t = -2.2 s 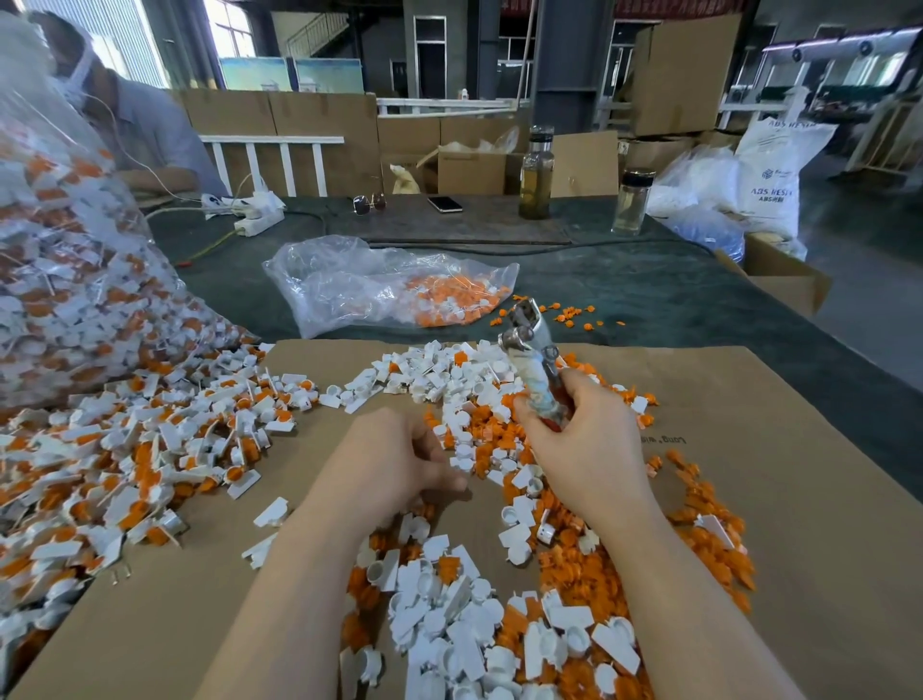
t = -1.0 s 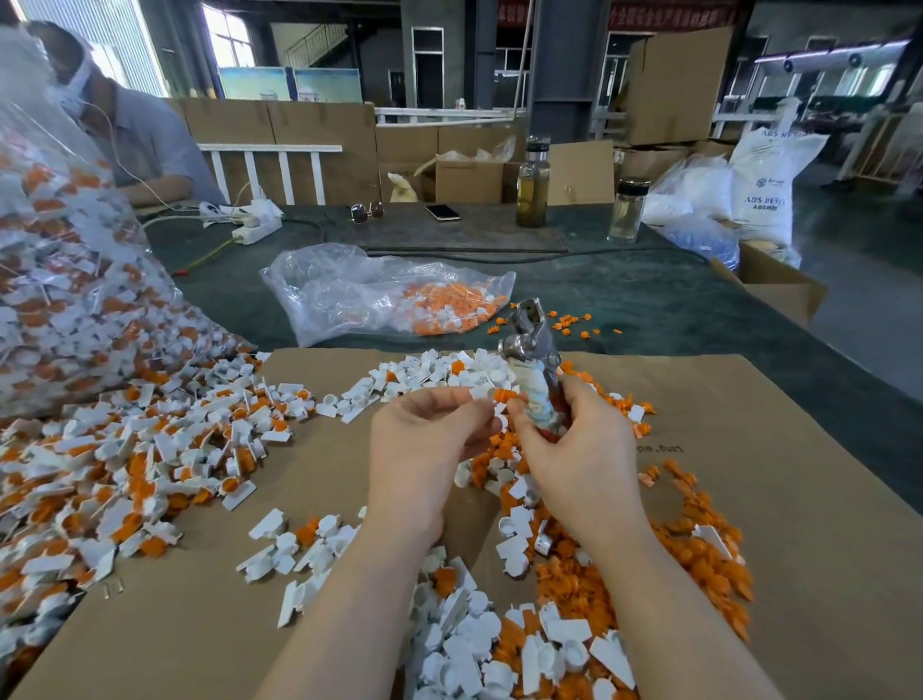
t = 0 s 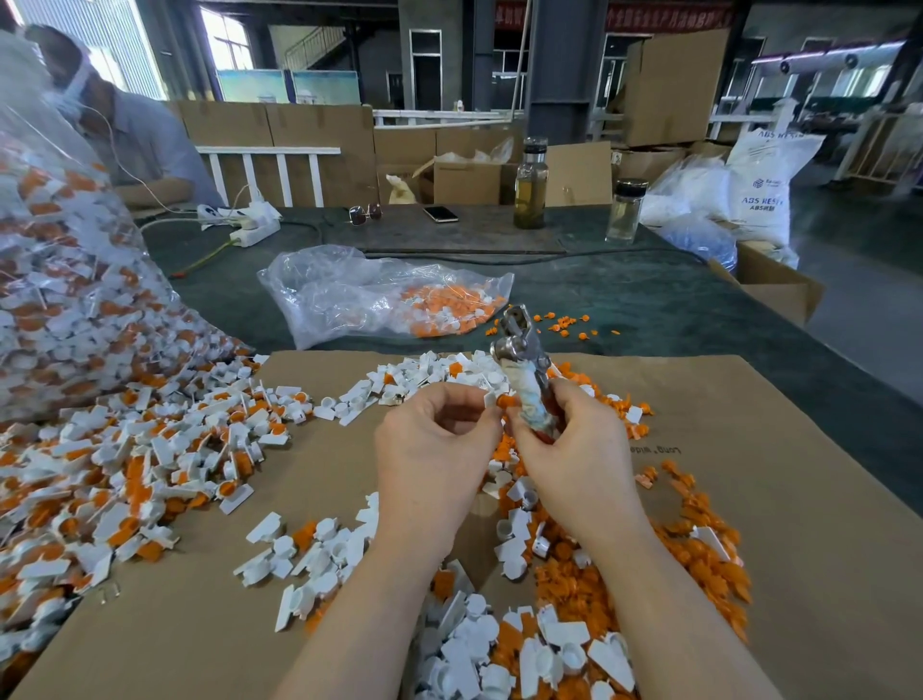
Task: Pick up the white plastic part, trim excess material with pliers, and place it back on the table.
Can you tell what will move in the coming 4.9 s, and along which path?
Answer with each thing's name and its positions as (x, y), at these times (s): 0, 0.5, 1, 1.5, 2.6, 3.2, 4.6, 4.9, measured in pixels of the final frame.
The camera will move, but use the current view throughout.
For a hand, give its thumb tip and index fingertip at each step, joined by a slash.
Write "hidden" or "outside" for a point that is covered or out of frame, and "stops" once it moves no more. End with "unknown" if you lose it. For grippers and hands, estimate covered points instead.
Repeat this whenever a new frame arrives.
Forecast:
metal pliers with taped red handles: (526, 378) (528, 377) (509, 409) (498, 414) (549, 384) (543, 388) (544, 375) (540, 379)
small white plastic part with orange insert: (493, 400) (475, 392) (452, 379) (451, 378) hidden hidden hidden hidden
left hand: (498, 398)/(492, 399) (475, 391)/(469, 395) (453, 381)/(456, 384) (453, 382)/(457, 382) (314, 361)/(328, 365) (518, 489)/(513, 478) (433, 450)/(414, 434) (434, 473)/(418, 449)
right hand: (503, 409)/(516, 407) (509, 417)/(508, 411) (494, 462)/(491, 442) (501, 463)/(489, 463) (526, 423)/(545, 431) (531, 425)/(548, 436) (517, 406)/(528, 407) (515, 408)/(527, 406)

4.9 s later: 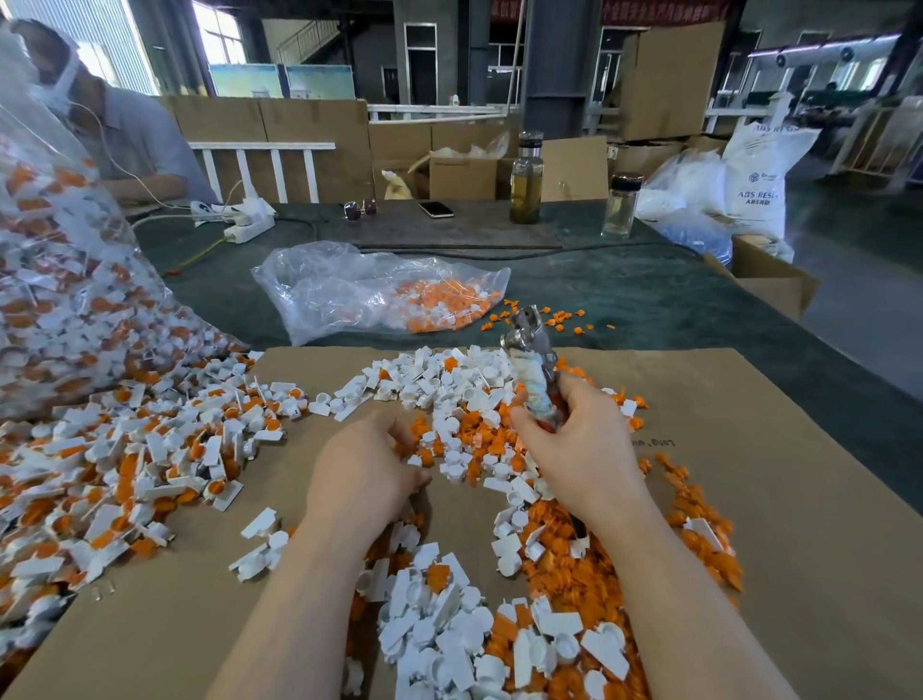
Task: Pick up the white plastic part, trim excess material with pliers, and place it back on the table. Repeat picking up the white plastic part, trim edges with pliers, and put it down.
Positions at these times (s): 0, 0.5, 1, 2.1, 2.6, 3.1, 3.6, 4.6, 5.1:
metal pliers with taped red handles: (534, 372) (529, 375) (534, 369) (538, 368) (534, 369) (522, 368) (517, 394) (498, 411) (516, 399)
small white plastic part with orange insert: hidden hidden (482, 411) (490, 391) (498, 396) (497, 394) (455, 375) (447, 373) (301, 381)
left hand: (429, 468)/(413, 444) (439, 475)/(423, 466) (482, 409)/(482, 410) (497, 396)/(492, 393) (505, 400)/(504, 395) (496, 391)/(490, 399) (455, 378)/(455, 381) (449, 376)/(453, 376) (297, 382)/(306, 371)
right hand: (509, 402)/(520, 399) (506, 405)/(519, 404) (508, 400)/(515, 392) (505, 395)/(525, 393) (503, 396)/(521, 399) (502, 402)/(506, 389) (494, 440)/(498, 417) (495, 454)/(487, 451) (506, 433)/(508, 431)

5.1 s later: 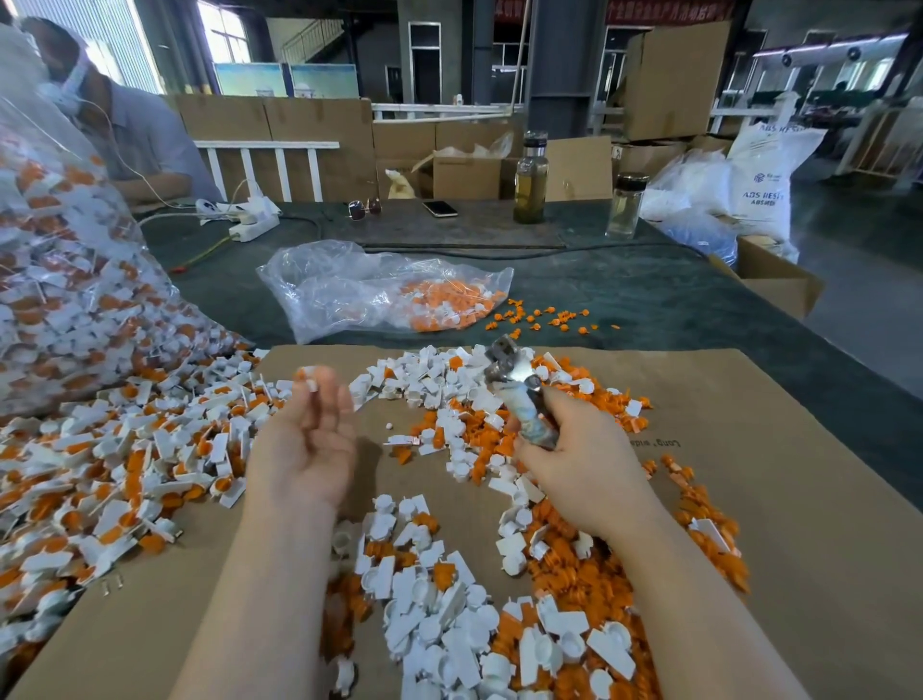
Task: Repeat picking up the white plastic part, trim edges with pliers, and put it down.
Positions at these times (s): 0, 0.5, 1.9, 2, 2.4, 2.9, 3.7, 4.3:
metal pliers with taped red handles: (522, 398) (532, 391) (598, 397) (587, 394) (573, 374) (588, 353) (495, 408) (536, 381)
left hand: (304, 380)/(312, 369) (235, 390)/(269, 373) (592, 596)/(586, 468) (596, 592)/(587, 466) (570, 520)/(537, 429) (531, 474)/(457, 393) (515, 466)/(445, 392) (511, 458)/(509, 410)
right hand: (511, 433)/(514, 430) (517, 426)/(528, 425) (600, 455)/(657, 437) (586, 451)/(641, 433) (565, 435)/(570, 416) (556, 411)/(544, 391) (495, 450)/(514, 451) (520, 426)/(535, 424)

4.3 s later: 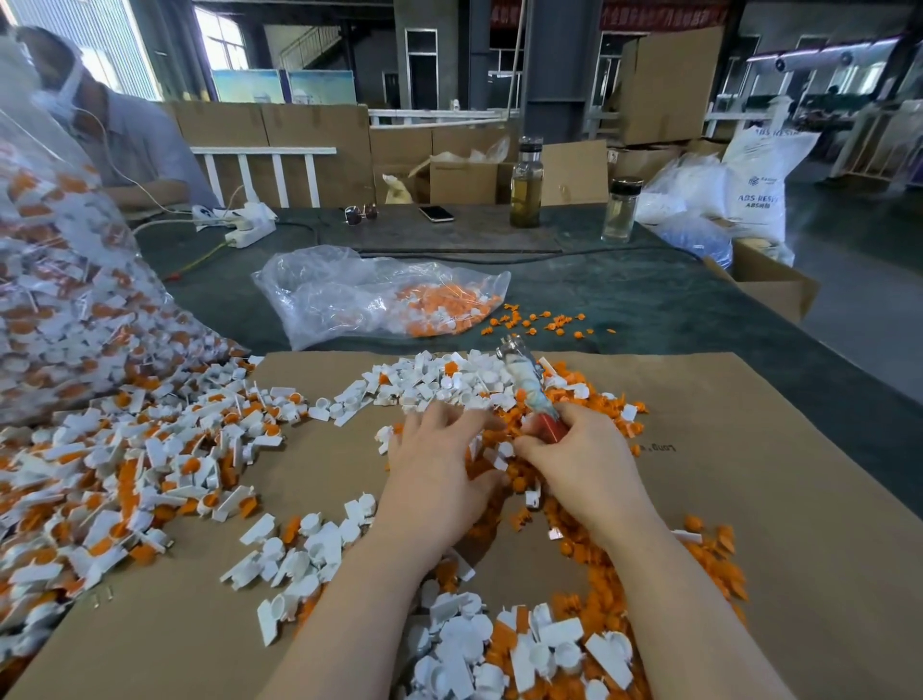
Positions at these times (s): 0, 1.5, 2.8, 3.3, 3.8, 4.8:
metal pliers with taped red handles: (531, 387) (549, 351) (530, 357) (515, 365) (515, 391) (484, 410)
small white plastic part with orange insert: hidden (487, 405) (494, 399) (481, 398) (456, 382) (432, 376)
left hand: (506, 464)/(504, 416) (487, 409)/(480, 409) (499, 401)/(498, 401) (482, 395)/(476, 400) (458, 384)/(454, 385) (432, 377)/(436, 380)
right hand: (515, 432)/(530, 430) (513, 397)/(515, 389) (506, 395)/(518, 384) (497, 408)/(495, 396) (502, 449)/(499, 439) (502, 459)/(492, 450)

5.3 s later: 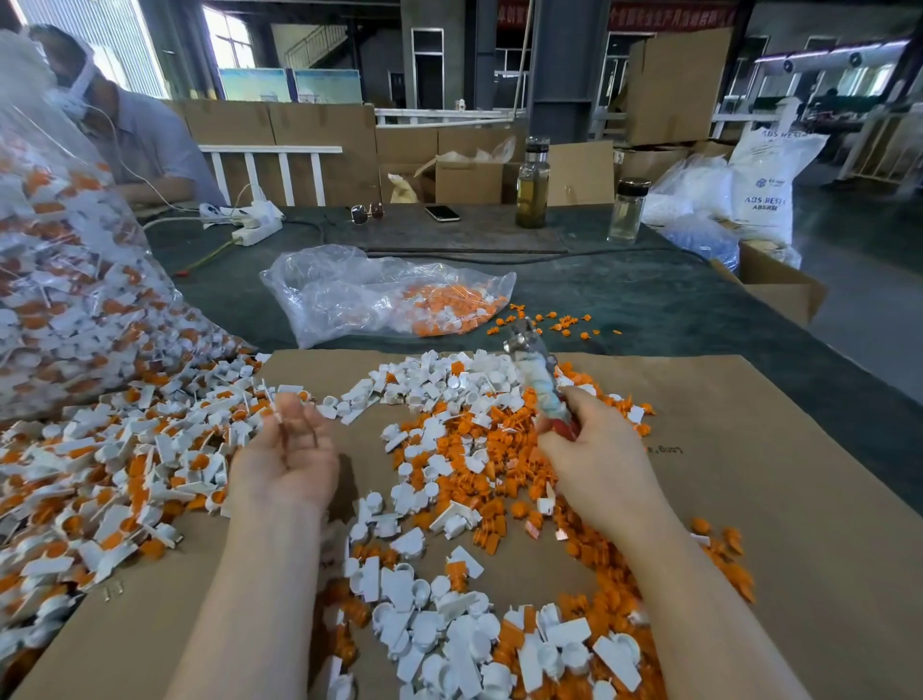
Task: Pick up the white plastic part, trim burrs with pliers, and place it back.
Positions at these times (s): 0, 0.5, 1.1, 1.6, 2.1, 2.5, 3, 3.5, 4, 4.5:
metal pliers with taped red handles: (539, 378) (556, 372) (566, 393) (522, 415) (536, 386) (545, 360) (549, 356) (534, 363) stops
small white plastic part with orange insert: (349, 387) (271, 397) hidden hidden hidden hidden hidden hidden hidden hidden
small white plastic part with orange insert: hidden hidden hidden hidden hidden (467, 408) (478, 410) (487, 405) (492, 400) (493, 398)
right hand: (538, 422)/(532, 425) (554, 418)/(550, 425) (569, 430)/(573, 445) (531, 442)/(540, 434) (530, 419)/(536, 408) (516, 403)/(522, 397) (519, 397)/(525, 386) (512, 397)/(518, 398) stops

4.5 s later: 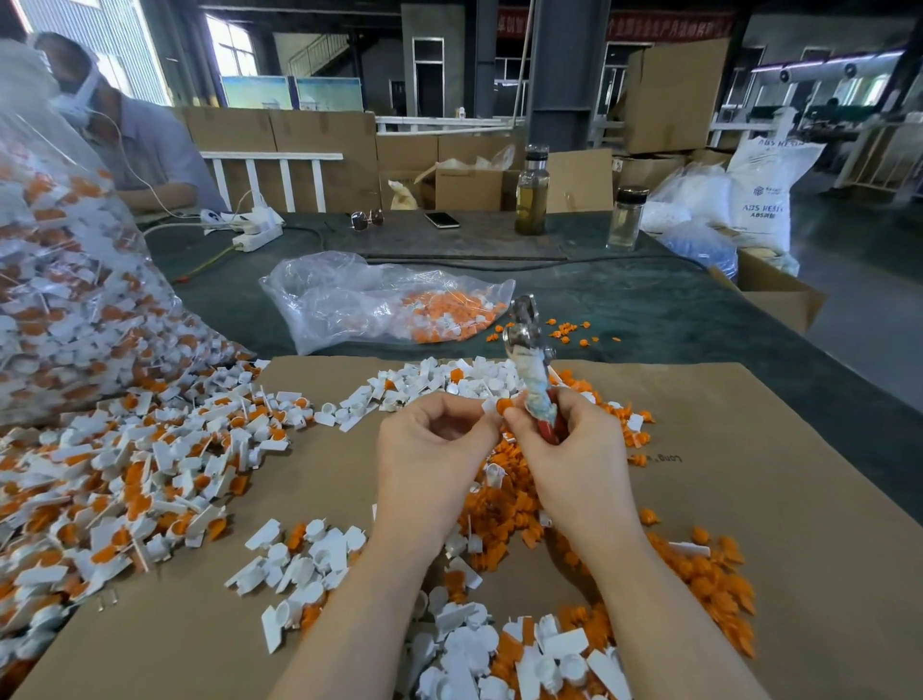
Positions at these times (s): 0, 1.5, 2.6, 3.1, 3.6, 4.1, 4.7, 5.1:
metal pliers with taped red handles: (531, 369) (524, 398) (508, 405) (558, 392) (541, 403) (503, 445) (543, 390) (561, 364)
small white plastic part with orange insert: (492, 406) (452, 385) (364, 386) hidden hidden hidden hidden hidden
small white plastic part with orange insert: hidden hidden hidden hidden hidden hidden (483, 457) (482, 406)
left hand: (498, 410)/(490, 411) (457, 389)/(456, 391) (365, 388)/(377, 382) (255, 426)/(291, 407) (476, 452)/(490, 444) (496, 473)/(485, 466) (502, 454)/(491, 443) (488, 412)/(480, 376)
right hand: (505, 405)/(511, 402) (505, 459)/(506, 438) (512, 456)/(505, 444) (556, 430)/(565, 443) (535, 441)/(544, 452) (512, 484)/(534, 491) (532, 423)/(532, 427) (527, 399)/(530, 387)

